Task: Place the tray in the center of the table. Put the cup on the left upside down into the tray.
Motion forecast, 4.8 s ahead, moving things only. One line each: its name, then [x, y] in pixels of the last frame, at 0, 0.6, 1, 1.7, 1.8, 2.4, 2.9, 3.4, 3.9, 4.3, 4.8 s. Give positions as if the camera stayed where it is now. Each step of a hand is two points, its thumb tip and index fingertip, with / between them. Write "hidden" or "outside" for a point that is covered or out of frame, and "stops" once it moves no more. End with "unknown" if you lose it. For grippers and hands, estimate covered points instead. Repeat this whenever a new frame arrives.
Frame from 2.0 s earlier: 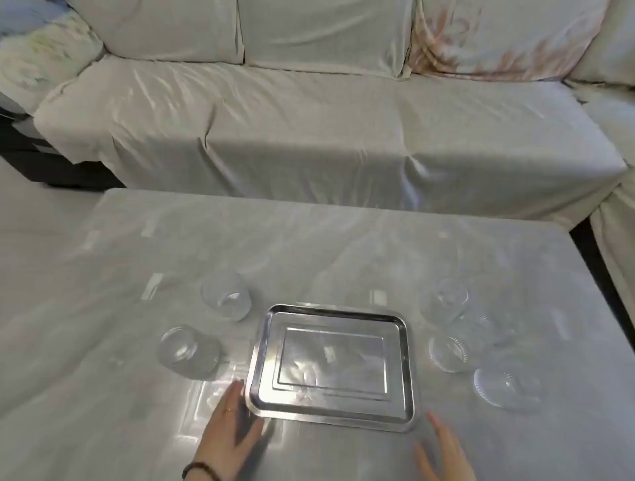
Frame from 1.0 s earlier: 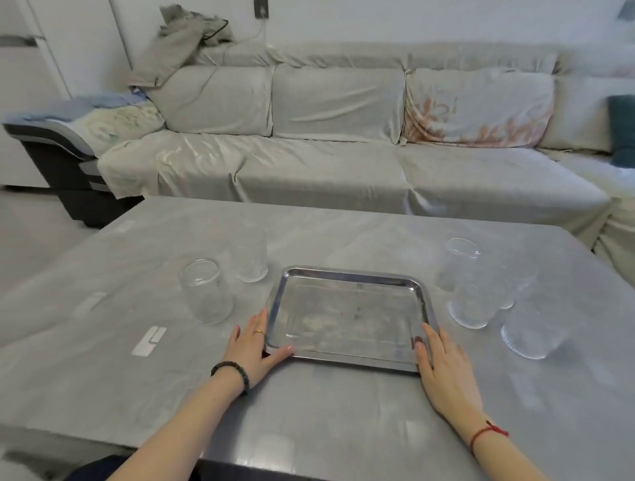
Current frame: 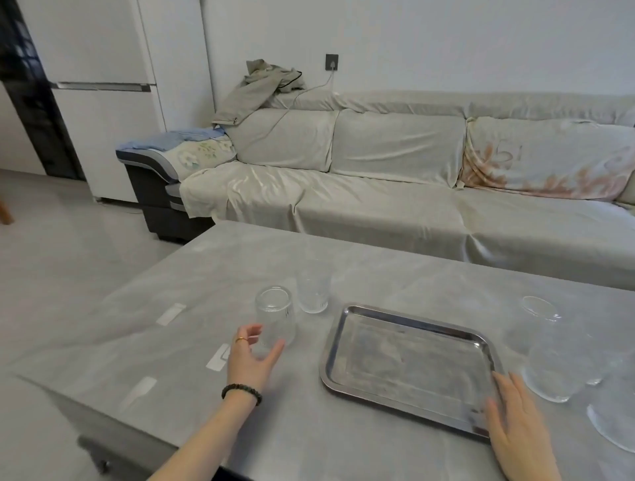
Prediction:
ribbed clear glass: [276, 315] [276, 304] [368, 306] [367, 312] stops
ribbed clear glass: [314, 287] [314, 287] [314, 287] [314, 287] [314, 287] [313, 285] [305, 303] [407, 346] [424, 331] [414, 327] [412, 325]
left hand: [284, 341]/[264, 326] [297, 311]/[271, 287] [384, 325]/[368, 283] [360, 348]/[334, 314] [360, 348]/[334, 314] [331, 293]/[292, 264] [310, 289]/[282, 291] [390, 324]/[397, 356] [418, 349]/[401, 318] [418, 350]/[392, 316] [392, 353]/[394, 327]
right hand: [487, 407]/[492, 381] [324, 351]/[334, 312] [341, 336]/[363, 297] [347, 331]/[372, 301] [344, 331]/[370, 302] [367, 363]/[386, 327] [363, 357]/[383, 326] [393, 366]/[423, 326] [405, 335]/[435, 305] [406, 350]/[430, 322] [436, 350]/[454, 324]

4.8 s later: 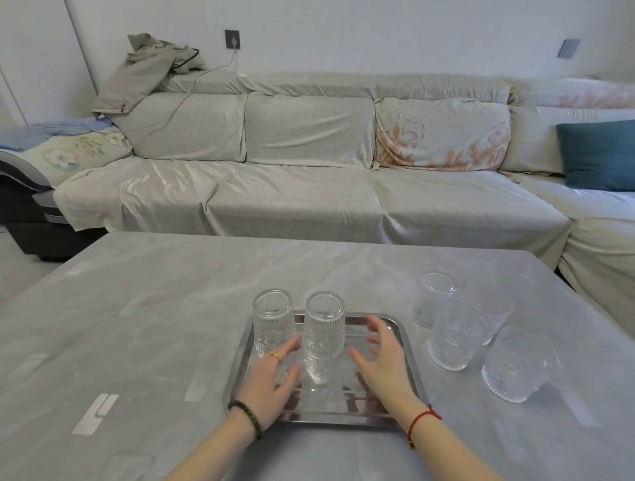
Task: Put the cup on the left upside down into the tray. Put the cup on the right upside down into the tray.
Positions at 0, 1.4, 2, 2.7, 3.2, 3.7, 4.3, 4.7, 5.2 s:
ribbed clear glass: [458, 337] [421, 320] [377, 333] [376, 328] stops
ribbed clear glass: [519, 365] [519, 365] [519, 365] [519, 365] [519, 365] [474, 352] [318, 357] [272, 358] [264, 364]
left hand: [301, 363]/[302, 333] [252, 420]/[230, 359] [254, 419]/[228, 358] [252, 422]/[228, 359] [434, 417]/[426, 364] [530, 385]/[460, 322] [295, 341]/[316, 349] [286, 386]/[272, 342] [273, 386]/[258, 340]
right hand: [347, 347]/[363, 315] [408, 343]/[434, 311] [366, 327]/[380, 289] [367, 354]/[395, 320] [501, 369]/[564, 345] [463, 394]/[493, 345] [301, 366]/[341, 317] [243, 370]/[279, 320] [258, 383]/[285, 338]

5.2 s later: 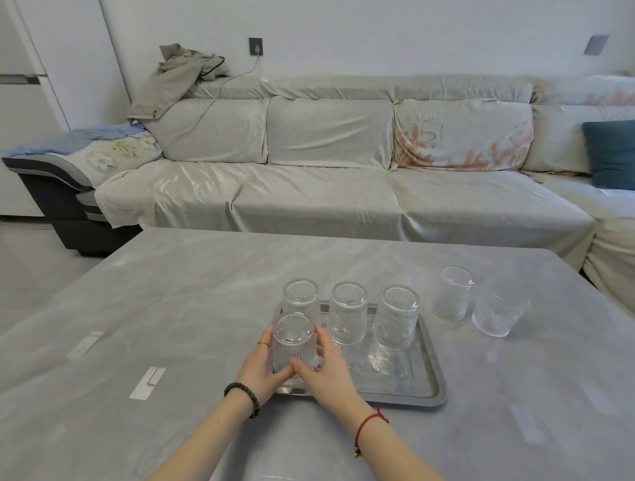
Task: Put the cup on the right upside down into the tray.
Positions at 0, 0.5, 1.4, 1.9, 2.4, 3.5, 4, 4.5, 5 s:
ribbed clear glass: [452, 293] [452, 293] [469, 263] [368, 342] [349, 349] stops
ribbed clear glass: [500, 310] [500, 310] [500, 310] [500, 310] [500, 310] [497, 312] [489, 324] [420, 345] [403, 357]
left hand: [302, 364]/[288, 323] [292, 398]/[264, 339] [296, 396]/[265, 337] [295, 391]/[266, 336] [295, 392]/[268, 336] [297, 397]/[267, 339] [295, 395]/[268, 338] stops
right hand: [290, 360]/[312, 322] [435, 314]/[447, 296] [445, 259]/[483, 232] [349, 346]/[375, 308] [331, 349]/[356, 312] [475, 308]/[515, 304] [472, 335]/[488, 310] [408, 356]/[415, 304] [388, 363]/[395, 314]

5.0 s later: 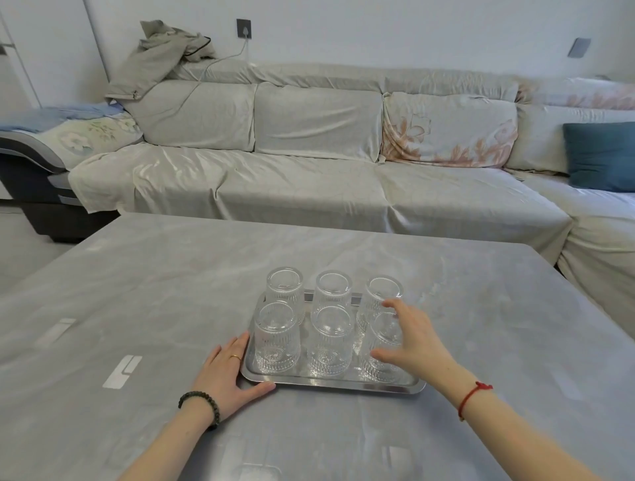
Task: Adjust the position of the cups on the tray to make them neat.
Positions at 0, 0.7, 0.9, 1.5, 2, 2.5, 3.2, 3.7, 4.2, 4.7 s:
left hand: [276, 379]/[249, 324] [290, 342]/[266, 302] [293, 340]/[269, 302] [292, 336]/[268, 295] [285, 316]/[267, 291] [283, 276]/[277, 263] [287, 282]/[272, 269] [273, 288]/[268, 282] [286, 351]/[271, 312] [288, 350]/[270, 308]
right hand: [370, 351]/[379, 303] [323, 361]/[342, 315] [323, 361]/[341, 314] [370, 353]/[398, 306] [375, 324]/[402, 295] [376, 294]/[390, 275] [326, 290]/[333, 264] [377, 309]/[398, 269] [366, 356]/[390, 310] [315, 347]/[384, 310]

